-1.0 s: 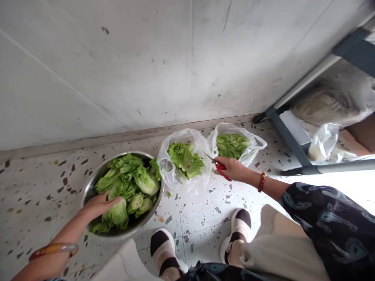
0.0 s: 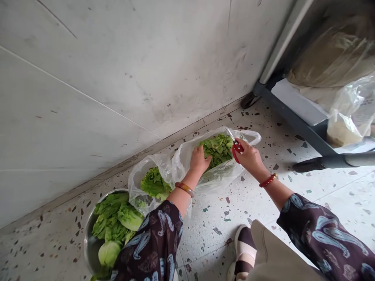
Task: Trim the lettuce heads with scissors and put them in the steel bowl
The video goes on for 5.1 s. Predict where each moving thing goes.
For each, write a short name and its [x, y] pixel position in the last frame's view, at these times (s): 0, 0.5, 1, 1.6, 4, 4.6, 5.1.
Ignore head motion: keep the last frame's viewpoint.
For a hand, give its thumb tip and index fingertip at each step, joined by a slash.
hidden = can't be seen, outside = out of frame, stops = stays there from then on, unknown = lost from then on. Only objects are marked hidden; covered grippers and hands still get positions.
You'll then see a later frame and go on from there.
red-handled scissors: [236, 146] [240, 151] [234, 163] [209, 186] [269, 147] [287, 141] [292, 142]
long leafy lettuce: hidden [217, 152] [195, 162] [173, 184] hidden hidden hidden
left hand: [211, 158]/[206, 147] [212, 162]/[214, 152] [181, 171]/[177, 166] [163, 192]/[158, 184] [168, 173]/[170, 175] [233, 153]/[234, 138] [239, 164]/[237, 147]
right hand: [232, 148]/[233, 140] [237, 153]/[236, 145] [231, 167]/[229, 159] [194, 192]/[199, 173] [252, 152]/[268, 139] [270, 145]/[279, 133] [273, 147]/[283, 134]

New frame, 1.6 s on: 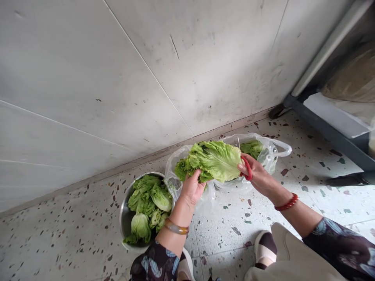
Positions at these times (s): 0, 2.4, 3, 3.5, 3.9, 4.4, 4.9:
red-handled scissors: [246, 165] [301, 146] [322, 136] [327, 136] [330, 136] [317, 141] [275, 157]
small lettuce head: hidden hidden hidden hidden [257, 167] [240, 157] [212, 164]
white plastic bag of lettuce with long handles: [255, 155] [240, 160] [248, 156] [249, 155] [249, 156] [251, 159] [244, 158]
left hand: [202, 168]/[197, 163] [201, 159]/[202, 162] [261, 153]/[262, 140] [266, 164]/[264, 149] [253, 171]/[259, 167] [233, 150]/[234, 149] [198, 157]/[200, 159]
right hand: [235, 164]/[234, 157] [284, 150]/[300, 139] [305, 138]/[314, 130] [309, 139]/[319, 130] [310, 139]/[320, 131] [295, 146]/[310, 134] [259, 156]/[267, 144]

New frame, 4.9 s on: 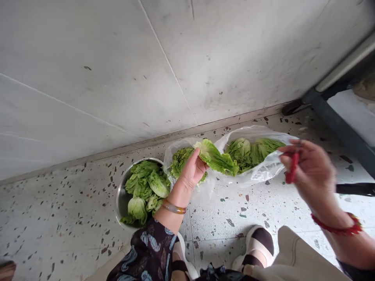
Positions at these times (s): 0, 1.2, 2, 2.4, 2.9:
red-handled scissors: [294, 160] [187, 173] [197, 183] [206, 181] [232, 182]
small lettuce head: [217, 158] [168, 174] [182, 189] [184, 189] [148, 178]
white plastic bag of lettuce with long handles: [252, 155] [246, 161] stops
left hand: [202, 148]/[204, 151] [163, 174]/[163, 168] [186, 188]/[186, 191] [189, 191]/[190, 186] [156, 185]/[154, 176]
right hand: [275, 157]/[286, 144] [183, 180]/[185, 169] [192, 193]/[191, 181] [198, 187]/[199, 179] [223, 193]/[226, 174]

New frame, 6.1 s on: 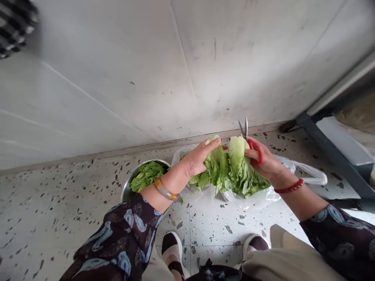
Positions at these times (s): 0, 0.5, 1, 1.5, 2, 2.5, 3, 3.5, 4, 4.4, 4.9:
red-handled scissors: [250, 141] [233, 157] [203, 170] [201, 174] [215, 171] [212, 175] [197, 183] [198, 186] [200, 183] [199, 184] [204, 187]
large lettuce head: [239, 161] [220, 175] [194, 183] [194, 184] [199, 185] [195, 190] [186, 199] [183, 204] [182, 200] [180, 201] [183, 196]
loose outer lettuce leaves: [215, 164] [172, 173] [165, 177] [167, 169] stops
left hand: [217, 137]/[221, 143] [186, 163]/[188, 158] [179, 167]/[177, 168] [190, 175]/[197, 166] [191, 174]/[194, 177] [180, 176]/[189, 178] [184, 189]/[197, 176] [175, 206]/[197, 186] [179, 208]/[193, 182] [179, 202]/[193, 184] [182, 202]/[189, 182]
right hand: [239, 150]/[236, 144] [218, 156]/[215, 158] [192, 167]/[194, 170] [188, 179]/[201, 165] [204, 170]/[206, 168] [201, 175]/[203, 171] [185, 186]/[191, 177] [187, 195]/[195, 176] [191, 191]/[198, 174] [187, 194]/[197, 178] [195, 194]/[201, 181]

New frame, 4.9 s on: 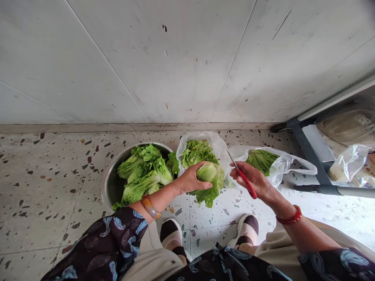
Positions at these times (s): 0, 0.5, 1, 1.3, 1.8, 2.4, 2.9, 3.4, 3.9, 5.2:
red-handled scissors: [240, 173] [228, 186] [226, 186] [226, 183] [225, 183] [224, 183] [224, 182] [222, 183] stops
large lettuce head: [209, 182] [206, 186] [205, 186] [202, 185] [202, 183] [202, 185] stops
left hand: [213, 188]/[213, 168] [210, 190]/[211, 174] [207, 189]/[210, 175] [205, 186]/[206, 175] [203, 185]/[205, 173] [205, 188]/[207, 175] [203, 187]/[205, 175] [205, 189]/[207, 179] [204, 189]/[206, 179] [201, 195]/[207, 170]
right hand: [233, 179]/[230, 167] [223, 204]/[217, 174] [218, 195]/[213, 178] [217, 188]/[218, 188] [219, 192]/[215, 177] [218, 191]/[215, 181] [220, 191]/[215, 178] [214, 190]/[214, 184] [214, 193]/[211, 177] [212, 187]/[217, 188]

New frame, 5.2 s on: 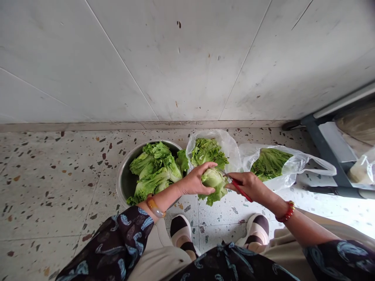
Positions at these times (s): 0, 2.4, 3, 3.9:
red-handled scissors: [233, 183] [326, 144] [339, 146] [361, 151]
large lettuce head: [213, 184] [156, 167] stops
white plastic bag of lettuce with long handles: [272, 165] [273, 165] [278, 161] [285, 156]
left hand: [212, 192]/[218, 167] [170, 152]/[162, 141] [269, 191]/[272, 174] [284, 166]/[286, 158]
right hand: [224, 184]/[228, 186] [308, 144]/[318, 137] unknown

